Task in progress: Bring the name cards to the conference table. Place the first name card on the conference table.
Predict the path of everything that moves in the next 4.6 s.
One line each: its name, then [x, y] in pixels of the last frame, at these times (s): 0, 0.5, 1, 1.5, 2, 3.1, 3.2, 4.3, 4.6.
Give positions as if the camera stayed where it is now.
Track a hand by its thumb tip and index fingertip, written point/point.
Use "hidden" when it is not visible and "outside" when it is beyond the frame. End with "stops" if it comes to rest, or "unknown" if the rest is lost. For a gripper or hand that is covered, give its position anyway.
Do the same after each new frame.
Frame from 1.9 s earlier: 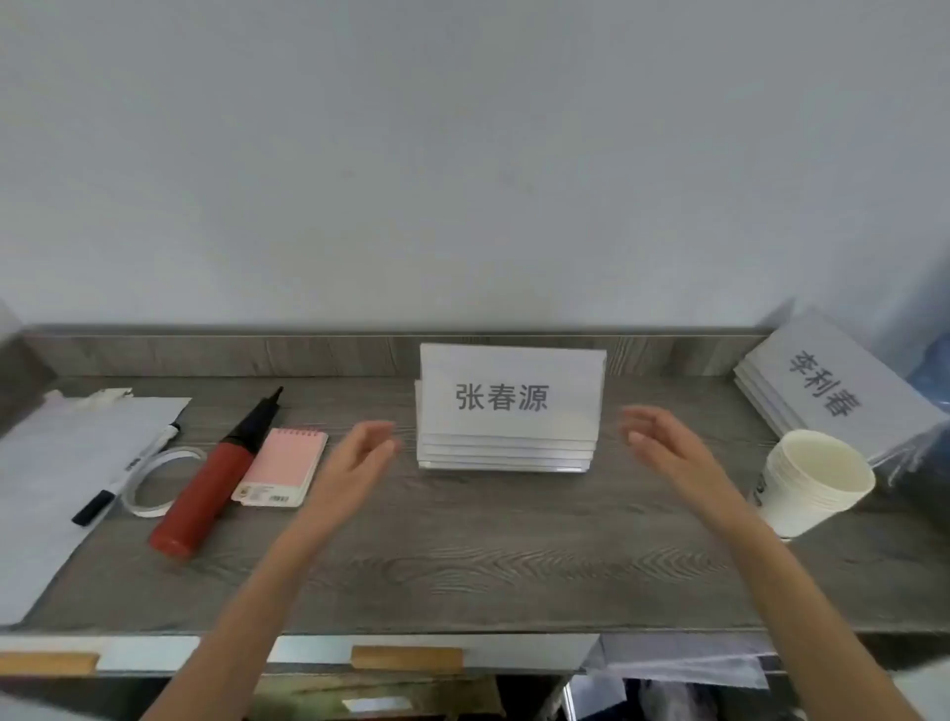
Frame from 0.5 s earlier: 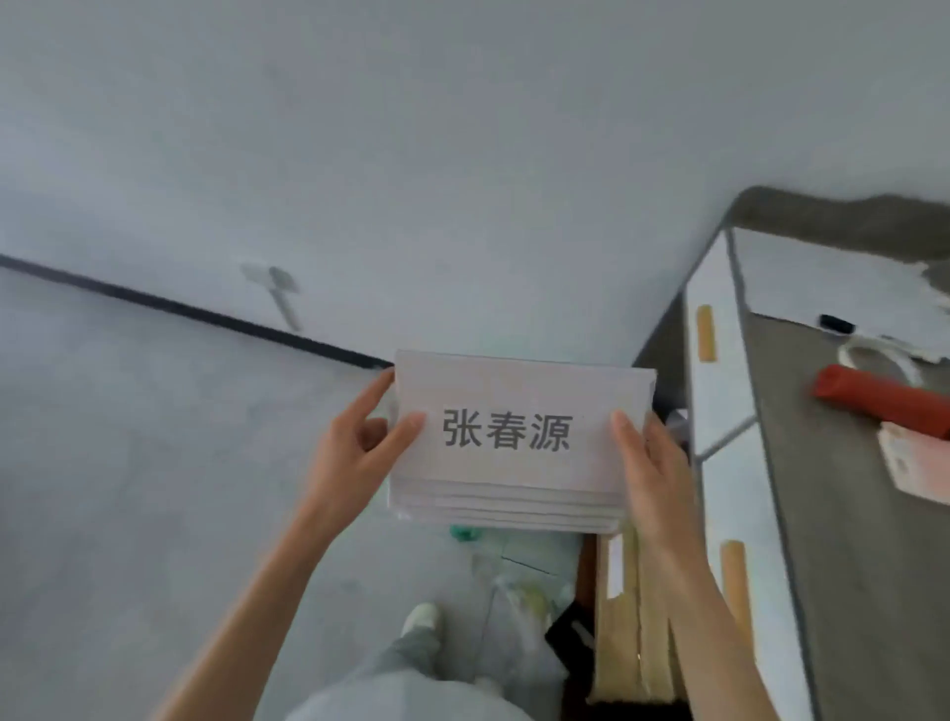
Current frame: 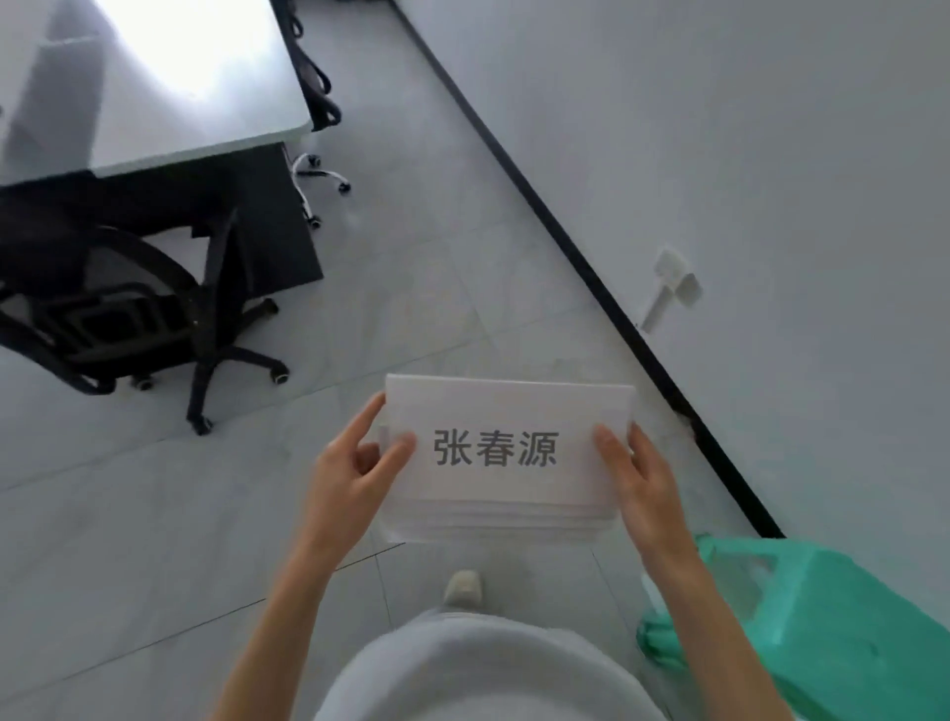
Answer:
white name card 张春源: [505, 442] [379, 219] [288, 90] [239, 20] [225, 43] outside outside [76, 91] [56, 85]
left hand: [414, 437]/[390, 382] [320, 220]/[298, 212] [243, 86]/[228, 95] [205, 25]/[183, 24] [203, 51]/[174, 49] outside outside [41, 103]/[25, 99] [28, 98]/[10, 94]
right hand: [590, 427]/[587, 409] [435, 203]/[430, 207] [323, 64]/[324, 74] [255, 4]/[265, 5] [246, 37]/[240, 27] outside outside [112, 92]/[108, 75] [95, 86]/[89, 69]

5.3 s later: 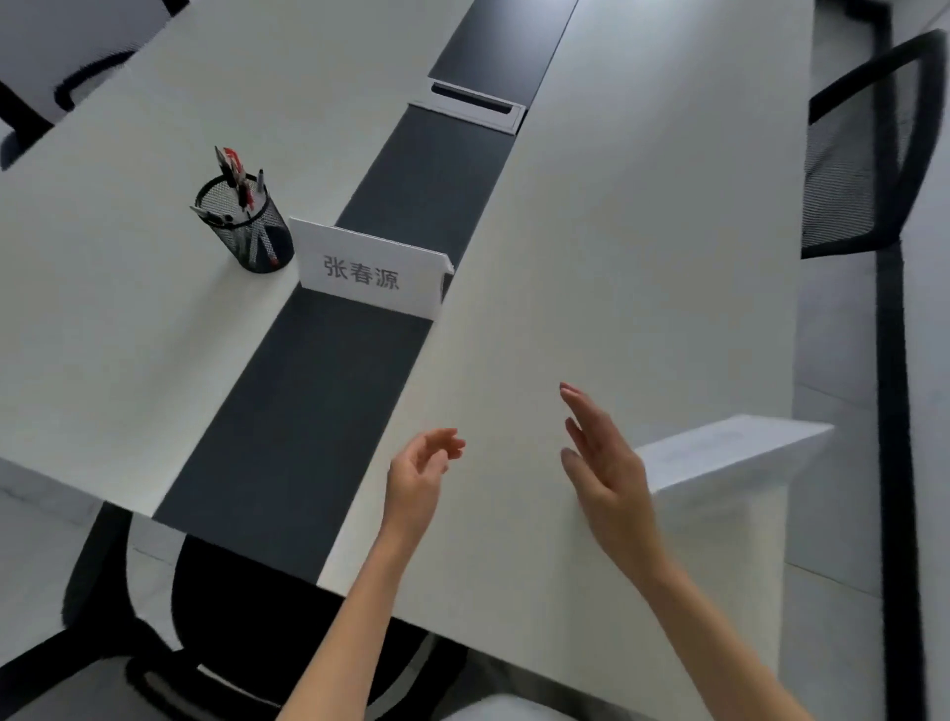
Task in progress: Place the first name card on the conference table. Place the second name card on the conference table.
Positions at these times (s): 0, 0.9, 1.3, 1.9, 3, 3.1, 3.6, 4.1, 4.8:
white name card 左铉封: [727, 458] [703, 484] [718, 437] [666, 259] [676, 245] [676, 195] [634, 132] [647, 132] [570, 109]
left hand: [441, 455]/[461, 432] [670, 522]/[627, 492] [691, 471]/[646, 447] [664, 310]/[619, 292] [671, 292]/[638, 284] [677, 231]/[643, 219] [628, 144]/[591, 157] [640, 148]/[643, 140] [587, 135]/[535, 137]
right hand: [566, 452]/[559, 389] [796, 479]/[783, 426] [799, 416]/[773, 381] [714, 212]/[688, 194] [676, 164]/[662, 176] [678, 117]/[661, 125] [651, 68]/[630, 72] [668, 102]/[644, 93] [621, 105]/[580, 95]

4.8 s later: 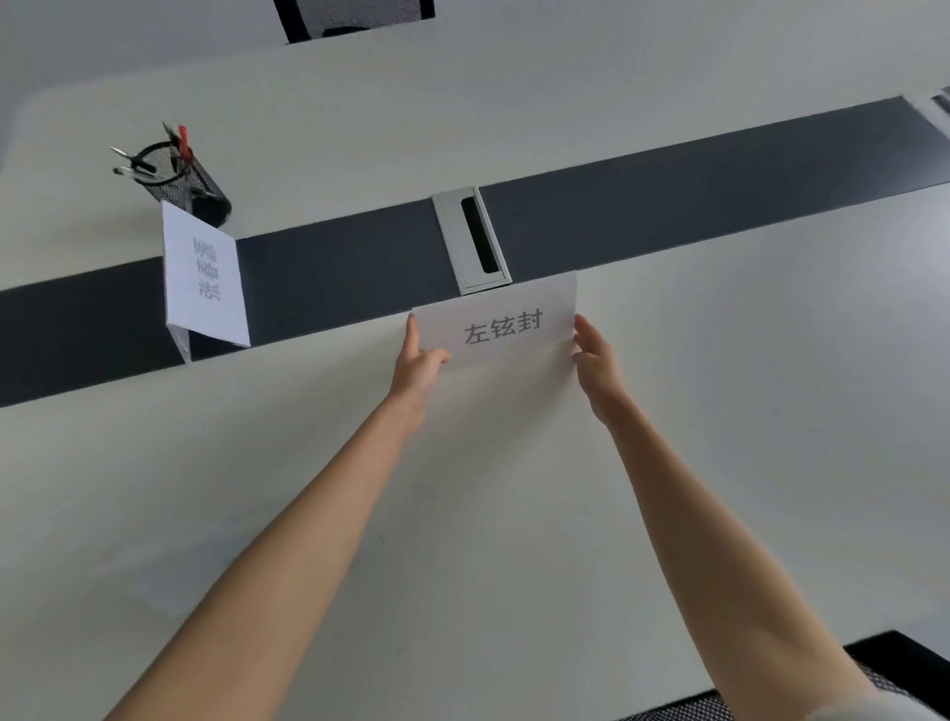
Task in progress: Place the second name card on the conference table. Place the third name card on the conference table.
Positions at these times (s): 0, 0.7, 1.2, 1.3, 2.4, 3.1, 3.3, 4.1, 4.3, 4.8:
white name card 左铉封: [499, 323] [505, 304] stops
white name card 李杰: [193, 572] [193, 572] [231, 587] [231, 584] outside outside outside outside outside outside
left hand: [447, 359]/[413, 314] [313, 381]/[329, 363] [114, 623]/[89, 576] [136, 614]/[107, 560] outside outside outside outside outside outside
right hand: [580, 371]/[563, 322] [487, 445]/[476, 414] [322, 546]/[363, 459] [302, 554]/[337, 469] outside outside outside outside outside outside

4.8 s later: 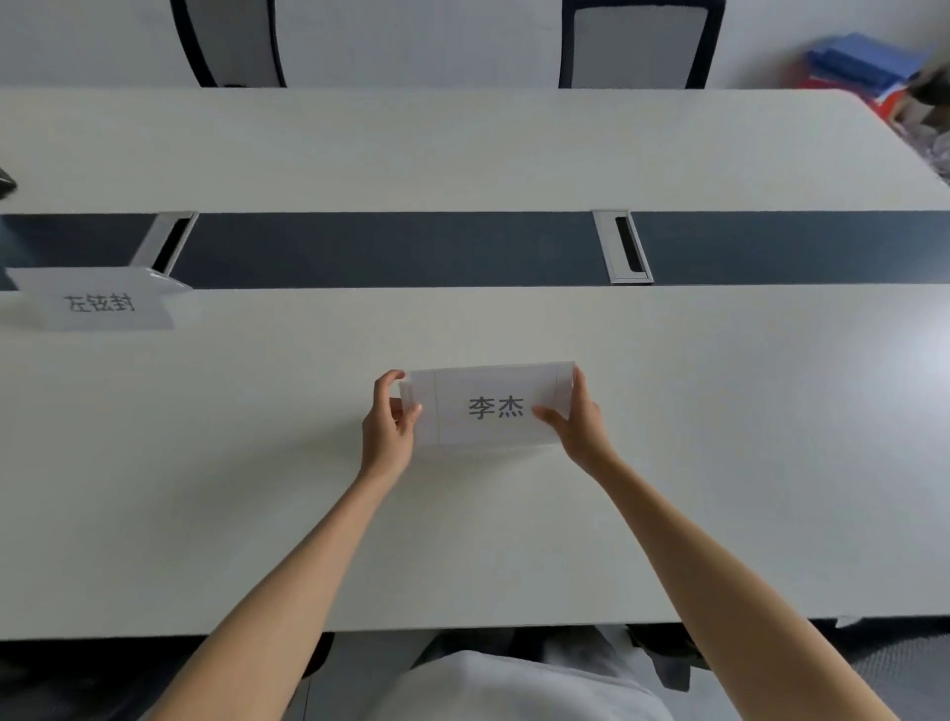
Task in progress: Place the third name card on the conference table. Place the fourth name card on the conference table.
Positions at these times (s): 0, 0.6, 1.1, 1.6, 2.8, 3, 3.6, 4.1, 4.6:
white name card 李杰: [490, 406] [496, 404] [692, 349] [693, 405] [667, 292] stops
white name card 余世芬: hidden hidden [479, 402] [479, 402] [479, 402] [479, 402] [493, 407] [486, 432] [575, 616]
left hand: [415, 404]/[403, 376] [426, 379]/[433, 369] [626, 322]/[621, 312] [634, 386]/[626, 360] [632, 322]/[606, 295] [616, 316]/[603, 307] [423, 392]/[432, 371] [422, 410]/[418, 377] [562, 521]/[576, 496]
right hand: [535, 409]/[570, 366] [569, 383]/[562, 367] [781, 334]/[769, 314] [774, 399]/[778, 380] [719, 329]/[714, 295] [719, 338]/[721, 316] [541, 418]/[552, 359] [532, 444]/[544, 417] [609, 686]/[652, 684]

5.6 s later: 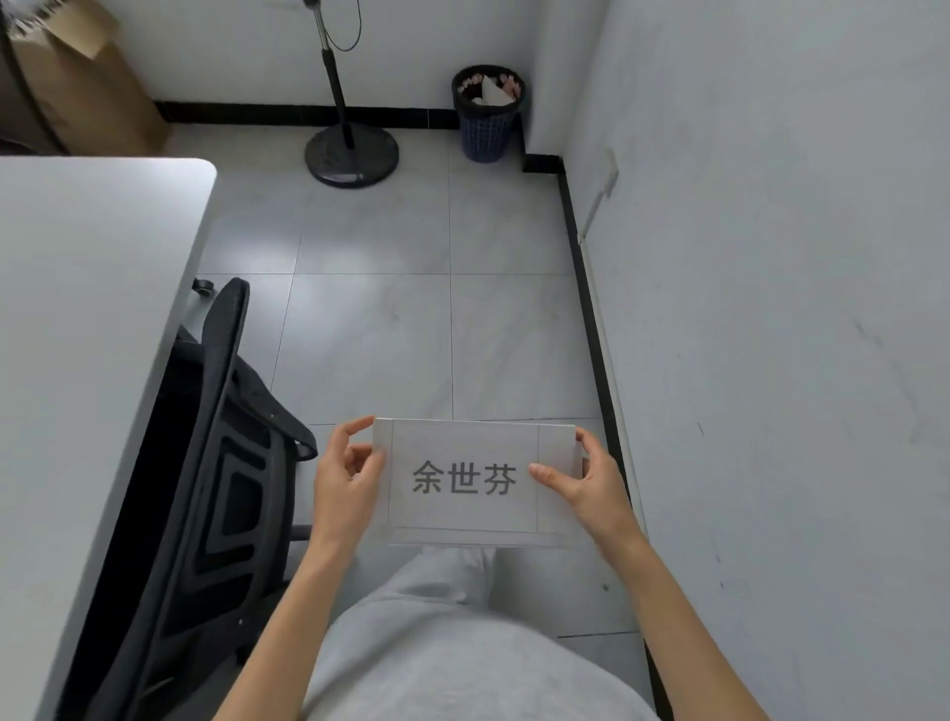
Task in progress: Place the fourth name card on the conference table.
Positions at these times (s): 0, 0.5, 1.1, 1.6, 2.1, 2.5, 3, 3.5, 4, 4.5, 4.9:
white name card 余世芬: [472, 477] [441, 194] [263, 99] [108, 128] [34, 174] [37, 184] outside outside outside outside outside
left hand: [382, 448]/[381, 418] [370, 174]/[368, 144] [212, 122]/[187, 105] [85, 151]/[57, 164] [63, 174]/[58, 190] [71, 181]/[62, 196] outside outside outside outside outside
right hand: [528, 466]/[550, 437] [480, 184]/[489, 167] [268, 63]/[257, 56] [79, 82]/[53, 85] outside outside outside outside outside outside outside

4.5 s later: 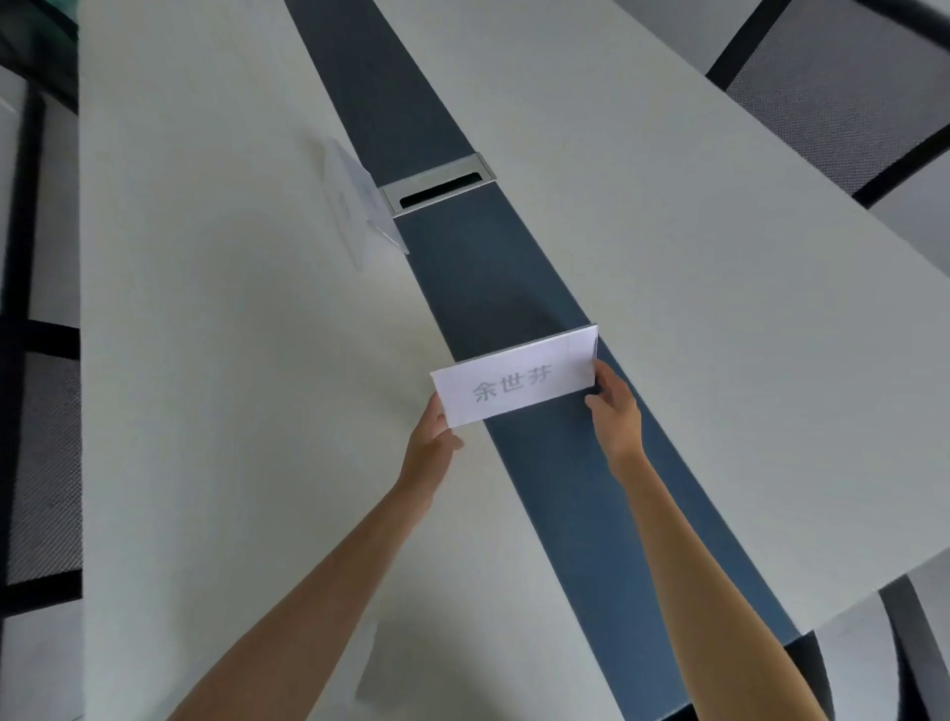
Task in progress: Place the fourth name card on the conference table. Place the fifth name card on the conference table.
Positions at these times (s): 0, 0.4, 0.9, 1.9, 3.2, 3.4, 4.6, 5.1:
white name card 余世芬: [515, 379] [487, 280] [484, 244] stops
left hand: [467, 431]/[457, 379] [440, 333]/[426, 300] [421, 320]/[413, 295] outside/[144, 711] outside outside outside outside
right hand: [595, 405]/[584, 364] [553, 301]/[546, 266] [536, 295]/[537, 261] [348, 710]/[336, 670] unknown

